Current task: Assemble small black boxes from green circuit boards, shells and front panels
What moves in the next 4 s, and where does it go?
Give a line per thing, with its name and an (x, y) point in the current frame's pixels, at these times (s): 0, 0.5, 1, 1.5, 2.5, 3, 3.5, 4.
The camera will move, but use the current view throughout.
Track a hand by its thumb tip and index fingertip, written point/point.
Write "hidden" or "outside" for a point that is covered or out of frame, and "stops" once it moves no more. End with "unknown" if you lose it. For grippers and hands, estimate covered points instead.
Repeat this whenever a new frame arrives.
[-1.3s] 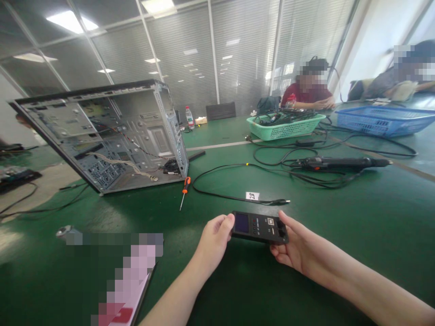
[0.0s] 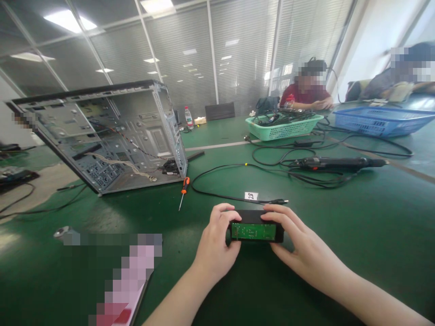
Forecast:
black box shell: (256, 223) (258, 226) (256, 234) (252, 237) (257, 233) (256, 233) (259, 232) (248, 223)
left hand: (230, 239)/(240, 222) (243, 237)/(240, 216) (250, 249)/(242, 225) (252, 251)/(243, 227) (253, 252)/(242, 228) (253, 252)/(243, 227) (249, 247)/(246, 225) (231, 238)/(237, 216)
right hand: (277, 237)/(263, 220) (268, 235)/(263, 216) (265, 240)/(259, 219) (248, 235)/(241, 220) unknown

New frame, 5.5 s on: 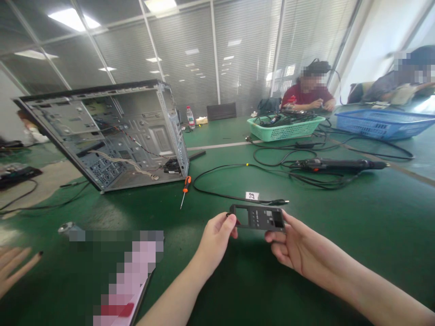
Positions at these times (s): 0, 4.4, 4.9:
left hand: (236, 213)/(240, 229) (229, 225)/(232, 211) (229, 224)/(232, 211)

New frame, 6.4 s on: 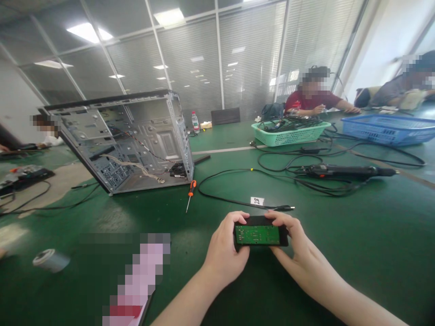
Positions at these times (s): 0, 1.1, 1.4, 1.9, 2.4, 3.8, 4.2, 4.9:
black box shell: (261, 229) (258, 235) (261, 235) (259, 236) (259, 230) (252, 240) (261, 239) (264, 235)
green circuit board: (258, 235) hidden hidden hidden hidden (257, 232) (268, 217) hidden
left hand: (239, 247)/(246, 227) (232, 212)/(242, 233) (237, 214)/(244, 240) (231, 212)/(244, 243) (245, 228)/(244, 217) (252, 251)/(248, 229) stops
right hand: (277, 240)/(273, 226) (271, 230)/(266, 233) (272, 223)/(268, 235) (273, 221)/(272, 239) (279, 239)/(270, 225) (252, 236)/(246, 228) (262, 217)/(260, 211) unknown

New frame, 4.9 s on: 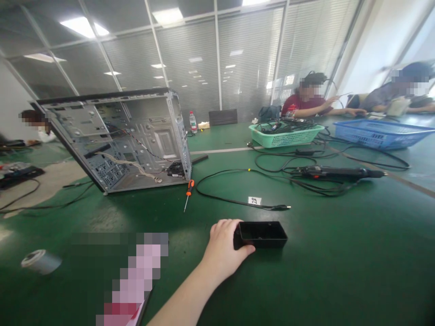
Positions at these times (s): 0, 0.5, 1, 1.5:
black box shell: (262, 234) (262, 235) (258, 227) (250, 226)
left hand: (252, 249)/(246, 226) (253, 250)/(246, 227) (243, 223)/(242, 221) (226, 206)/(232, 232)

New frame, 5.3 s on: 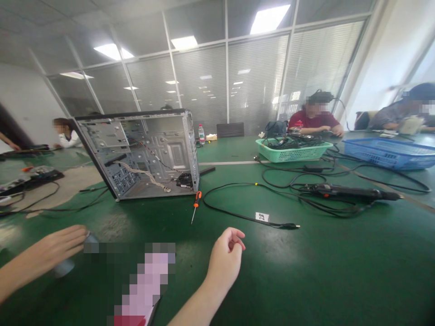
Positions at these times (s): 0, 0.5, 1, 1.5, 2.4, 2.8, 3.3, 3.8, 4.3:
black box shell: hidden hidden (360, 273) (265, 249) (273, 248) (265, 242) (266, 240) (267, 246) (273, 243)
green circuit board: hidden hidden (357, 263) (263, 246) hidden hidden hidden hidden (271, 246)
left hand: (237, 249)/(244, 239) (236, 249)/(246, 239) (265, 269)/(264, 237) (257, 260)/(256, 237) (259, 239)/(255, 232) (246, 226)/(249, 242) (249, 228)/(250, 235) (256, 248)/(250, 232) (250, 253)/(258, 261)

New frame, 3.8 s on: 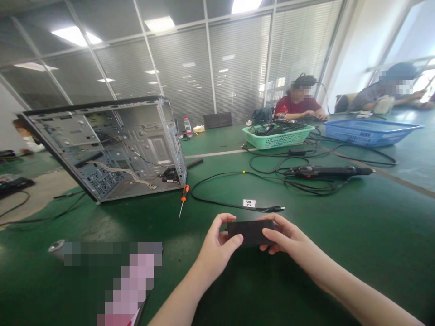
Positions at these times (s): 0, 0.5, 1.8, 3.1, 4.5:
left hand: (241, 237)/(235, 221) (236, 242)/(243, 249) (233, 240)/(235, 229) (244, 256)/(238, 233) (246, 256)/(240, 236)
right hand: (260, 228)/(258, 223) (264, 236)/(258, 211) (272, 236)/(263, 223) (260, 234)/(254, 222) unknown

